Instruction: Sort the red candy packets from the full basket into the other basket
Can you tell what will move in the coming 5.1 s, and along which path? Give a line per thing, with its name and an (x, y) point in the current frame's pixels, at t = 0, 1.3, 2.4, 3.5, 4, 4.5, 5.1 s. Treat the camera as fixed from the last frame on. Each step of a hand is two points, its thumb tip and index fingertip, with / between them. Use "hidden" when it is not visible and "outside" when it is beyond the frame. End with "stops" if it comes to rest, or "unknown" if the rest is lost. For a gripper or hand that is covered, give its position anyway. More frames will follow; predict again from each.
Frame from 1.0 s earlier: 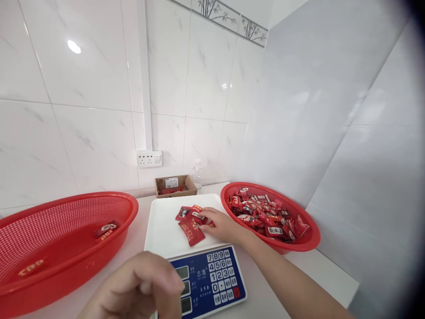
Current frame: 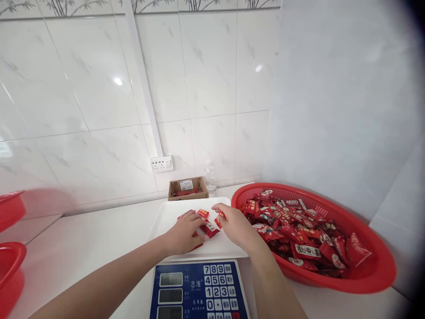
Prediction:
small dark red candy packet: (187, 213) (187, 213) (187, 213) (188, 217) (189, 215) (167, 223) (106, 246)
red candy packet with gold print: (198, 238) (198, 227) (185, 233) stops
left hand: (208, 238)/(209, 225) (213, 230)/(208, 212) unknown
right hand: (221, 215)/(210, 209) (218, 219)/(210, 217) (206, 242)/(197, 230) (216, 233)/(204, 234) (210, 229)/(202, 230) (212, 223)/(208, 220) (210, 238)/(199, 226)

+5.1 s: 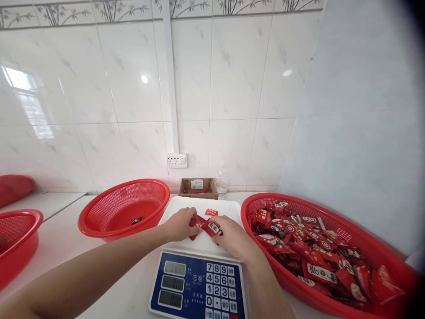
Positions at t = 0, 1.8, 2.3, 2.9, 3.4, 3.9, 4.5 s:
red candy packet with gold print: (195, 227) (151, 212) stops
orange-red candy packet: (211, 212) (220, 214) (216, 219) (210, 227) (214, 208) (212, 220) (212, 219)
left hand: (201, 229)/(197, 221) (226, 219)/(225, 212) (226, 207)/(221, 220) (223, 209)/(211, 218) (218, 199)/(213, 214) (222, 220)/(217, 238) (211, 213)/(203, 233)
right hand: (217, 237)/(207, 224) (235, 197)/(232, 191) (227, 205)/(223, 198) (227, 200)/(228, 212) (219, 201)/(221, 214) (216, 208)/(222, 229) (217, 205)/(228, 223)

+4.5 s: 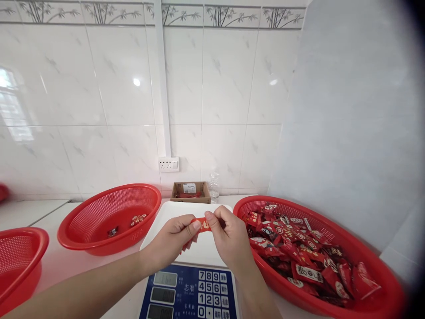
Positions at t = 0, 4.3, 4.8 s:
orange-red candy packet: (203, 225) (110, 232) (110, 232)
left hand: (202, 219)/(194, 240) (141, 203)/(148, 193) (146, 202)/(154, 193)
right hand: (208, 211)/(219, 229) (268, 241)/(258, 224) (248, 236)/(256, 242)

